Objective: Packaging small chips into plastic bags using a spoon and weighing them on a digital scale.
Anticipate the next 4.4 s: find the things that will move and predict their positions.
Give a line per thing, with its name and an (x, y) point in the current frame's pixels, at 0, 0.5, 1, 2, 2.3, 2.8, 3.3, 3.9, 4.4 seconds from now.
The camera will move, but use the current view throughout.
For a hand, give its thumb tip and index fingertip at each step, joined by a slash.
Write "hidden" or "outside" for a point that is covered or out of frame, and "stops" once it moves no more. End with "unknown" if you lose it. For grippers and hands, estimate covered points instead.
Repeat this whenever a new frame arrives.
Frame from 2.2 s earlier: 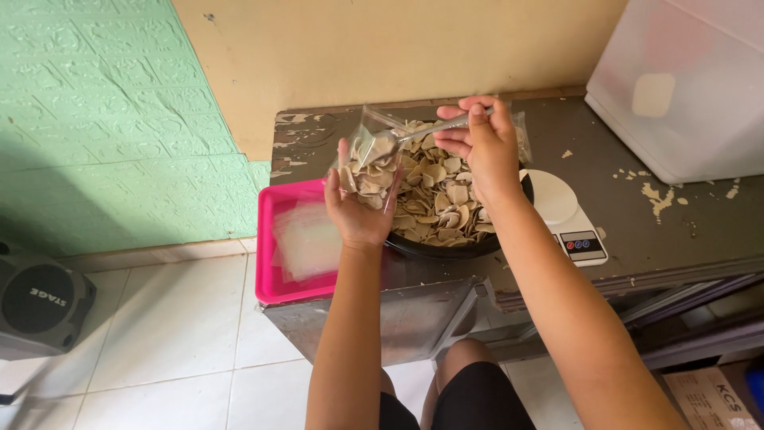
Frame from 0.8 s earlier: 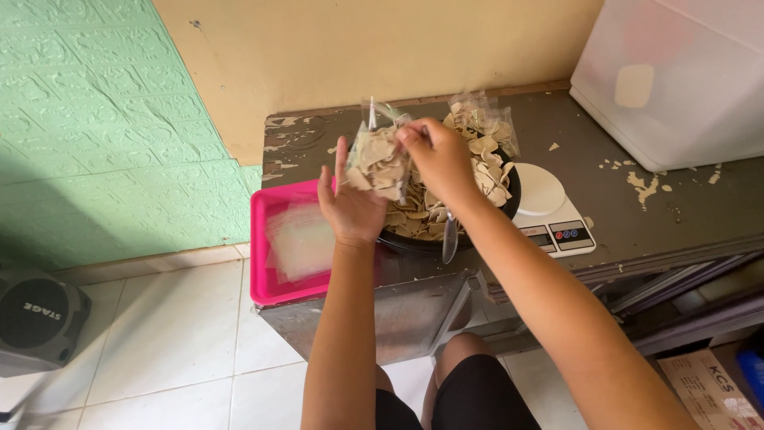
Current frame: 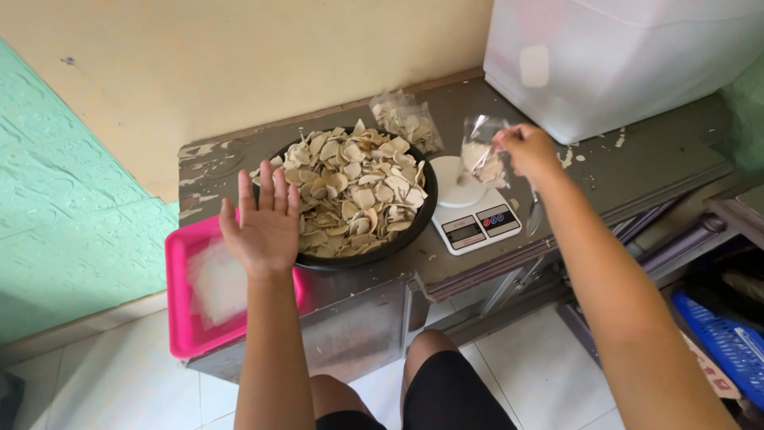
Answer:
metal spoon: (534, 208) (505, 201) (517, 208) (582, 226) (537, 220) (497, 207) (507, 214) (438, 251) (374, 261)
clear plastic bag filled with chips: (485, 153) (456, 172) (457, 176) (456, 176) (456, 176) (458, 177) (473, 146) (367, 176) (263, 188)
left hand: (224, 200)/(243, 174) (226, 199)/(245, 173) (226, 199)/(246, 172) (228, 203)/(242, 180) (327, 197)/(335, 181) (329, 197)/(344, 195) (305, 204)/(324, 199) (342, 246)/(328, 216) (250, 209)/(259, 188)
right hand: (501, 134)/(502, 138) (468, 148)/(469, 150) (478, 149)/(481, 151) (546, 163)/(542, 170) (498, 161)/(497, 167) (473, 158)/(475, 163) (480, 131)/(486, 133) (391, 131)/(396, 141) (351, 141)/(337, 148)

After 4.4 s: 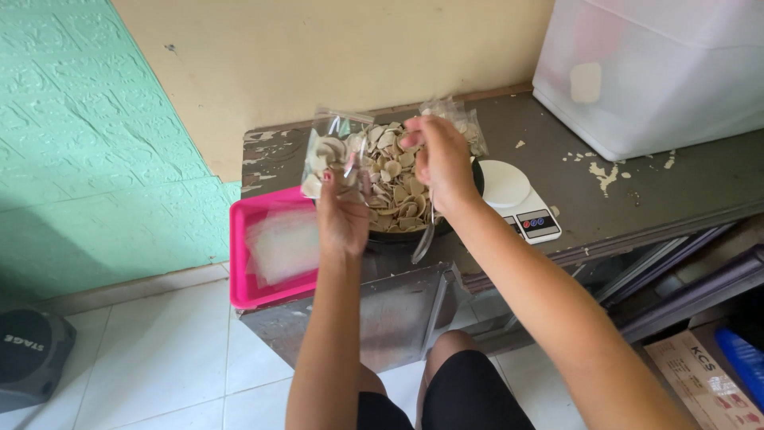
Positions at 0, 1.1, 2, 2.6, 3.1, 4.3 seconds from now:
metal spoon: (427, 229) (389, 159) (385, 170) (391, 171) (410, 149) (369, 93)
clear plastic bag filled with chips: (335, 158) (310, 150) (309, 152) (308, 151) (312, 149) (320, 149)
left hand: (325, 172)/(332, 158) (297, 157)/(308, 152) (296, 160)/(306, 153) (297, 160)/(307, 153) (297, 156)/(310, 148) (317, 155)/(327, 148)
right hand: (422, 119)/(408, 126) (421, 153)/(407, 157) (421, 155)/(410, 160) (437, 148)/(421, 155) (462, 131)/(444, 136) (423, 52)/(409, 61)

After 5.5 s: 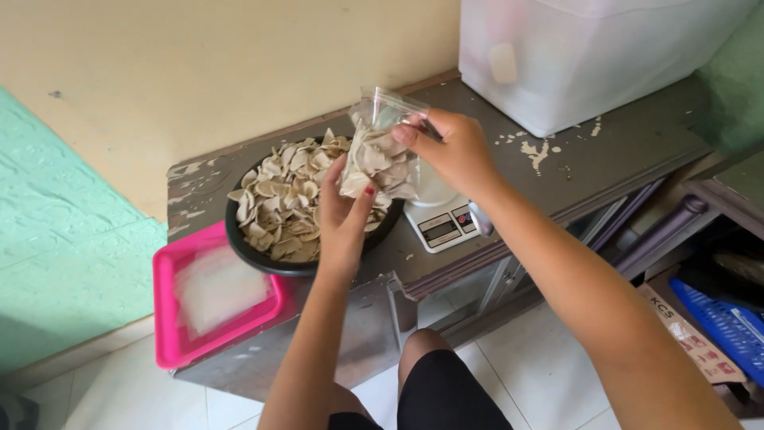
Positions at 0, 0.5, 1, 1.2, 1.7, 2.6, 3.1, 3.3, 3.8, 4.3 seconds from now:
metal spoon: (477, 213) (501, 157) hidden hidden hidden (440, 110) (348, 212) (352, 222) stops
clear plastic bag filled with chips: (382, 149) (440, 95) (394, 123) (394, 127) (396, 128) (384, 134) stops
empty clear plastic bag: hidden hidden hidden hidden hidden hidden (195, 288) (195, 288) (195, 288) (211, 289)
left hand: (369, 185)/(344, 154) (384, 225)/(354, 194) (388, 224)/(352, 199) (393, 228)/(356, 200) (392, 224)/(357, 197) (383, 219)/(351, 183) (227, 323)/(215, 305) (163, 323)/(159, 309) (227, 285)/(192, 276) (216, 290)/(184, 279)
right hand: (393, 130)/(403, 125) (449, 87)/(450, 98) (399, 118)/(401, 125) (398, 126)/(402, 131) (403, 122)/(408, 130) (470, 46)/(452, 41) (373, 143)/(354, 145) (376, 151)/(360, 156) (378, 157)/(362, 161) (375, 158)/(360, 164)

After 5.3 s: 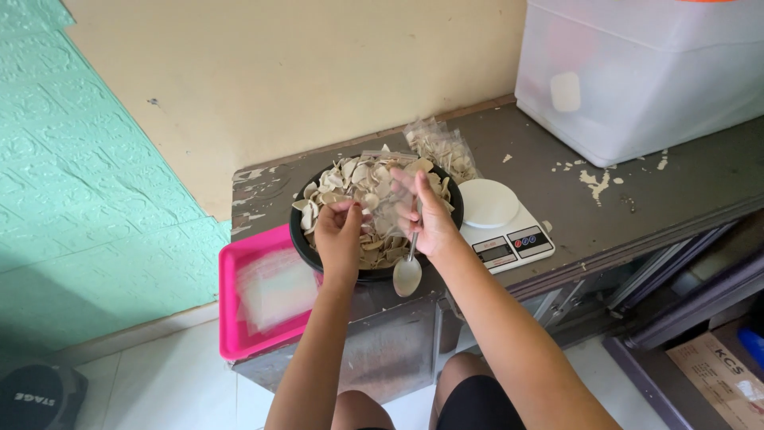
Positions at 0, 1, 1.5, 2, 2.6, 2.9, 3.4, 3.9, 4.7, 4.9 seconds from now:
metal spoon: (412, 251) (413, 251) (419, 243) hidden hidden hidden hidden hidden (453, 241) (451, 244)
empty clear plastic bag: (384, 197) (353, 206) (362, 200) (355, 209) (357, 230) (357, 232) (357, 226) (356, 216) (350, 230) (348, 230)
left hand: (357, 206)/(354, 207) (361, 203)/(355, 198) (366, 206)/(361, 201) (370, 207)/(366, 202) (373, 211)/(367, 202) (374, 211)/(367, 202) (372, 211)/(364, 203) (376, 212)/(368, 202) (363, 204)/(355, 197) (362, 204)/(354, 197)
right hand: (419, 167)/(395, 171) (377, 197)/(381, 201) (436, 170)/(415, 170) (369, 178)/(368, 170) (381, 210)/(385, 195) (383, 207)/(381, 189) (385, 202)/(382, 187) (383, 211)/(391, 200) (377, 201)/(379, 205) (378, 202)/(378, 209)

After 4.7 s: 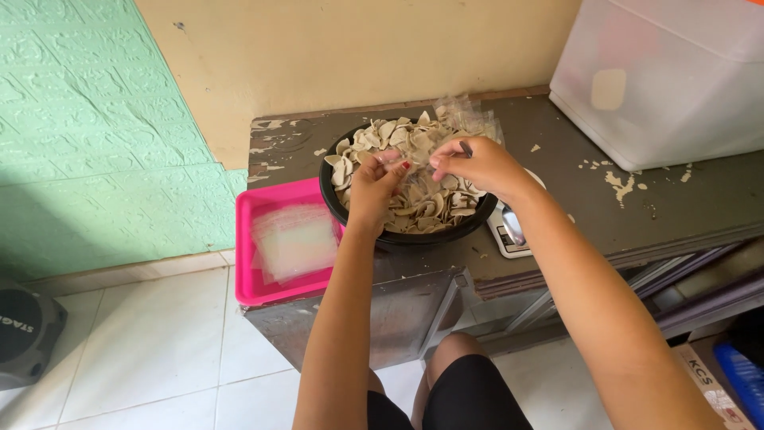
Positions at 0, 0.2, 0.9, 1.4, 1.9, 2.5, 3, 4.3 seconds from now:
metal spoon: (506, 213) (506, 214) (495, 211) (483, 210) (475, 210) (476, 203) (475, 201) (462, 201)
empty clear plastic bag: (415, 182) (416, 181) (417, 179) (413, 181) (404, 175) (393, 176) (391, 181) (383, 176)
left hand: (409, 164)/(399, 157) (409, 163)/(399, 156) (408, 161)/(397, 156) (404, 157)/(397, 158) (382, 145)/(399, 144) (352, 142)/(390, 132) (358, 144)/(388, 130) (352, 149)/(378, 134)
right hand: (433, 161)/(432, 166) (437, 161)/(433, 169) (430, 162)/(434, 170) (430, 167)/(437, 174) (422, 162)/(429, 167) (413, 158)/(416, 169) (404, 167)/(410, 177) (396, 156)/(391, 166)

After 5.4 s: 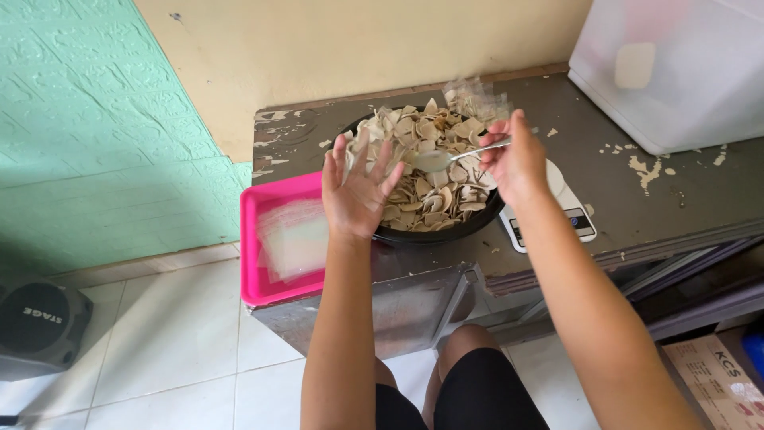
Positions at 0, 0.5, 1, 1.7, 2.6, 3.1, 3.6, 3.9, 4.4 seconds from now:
metal spoon: (461, 154) (470, 153) (465, 162) (466, 166) (460, 176) (451, 178) (450, 172) (468, 139) (437, 119)
spoonful of beige chips: hidden hidden hidden hidden (431, 204) (419, 205) (417, 188) (429, 153) (393, 134)
right hand: (524, 112)/(494, 130) (522, 132)/(493, 138) (515, 129)/(487, 146) (521, 135)/(490, 152) (495, 137)/(474, 162) (478, 136)/(459, 155) (486, 131)/(470, 145) (517, 105)/(496, 119) (483, 80)/(461, 97)

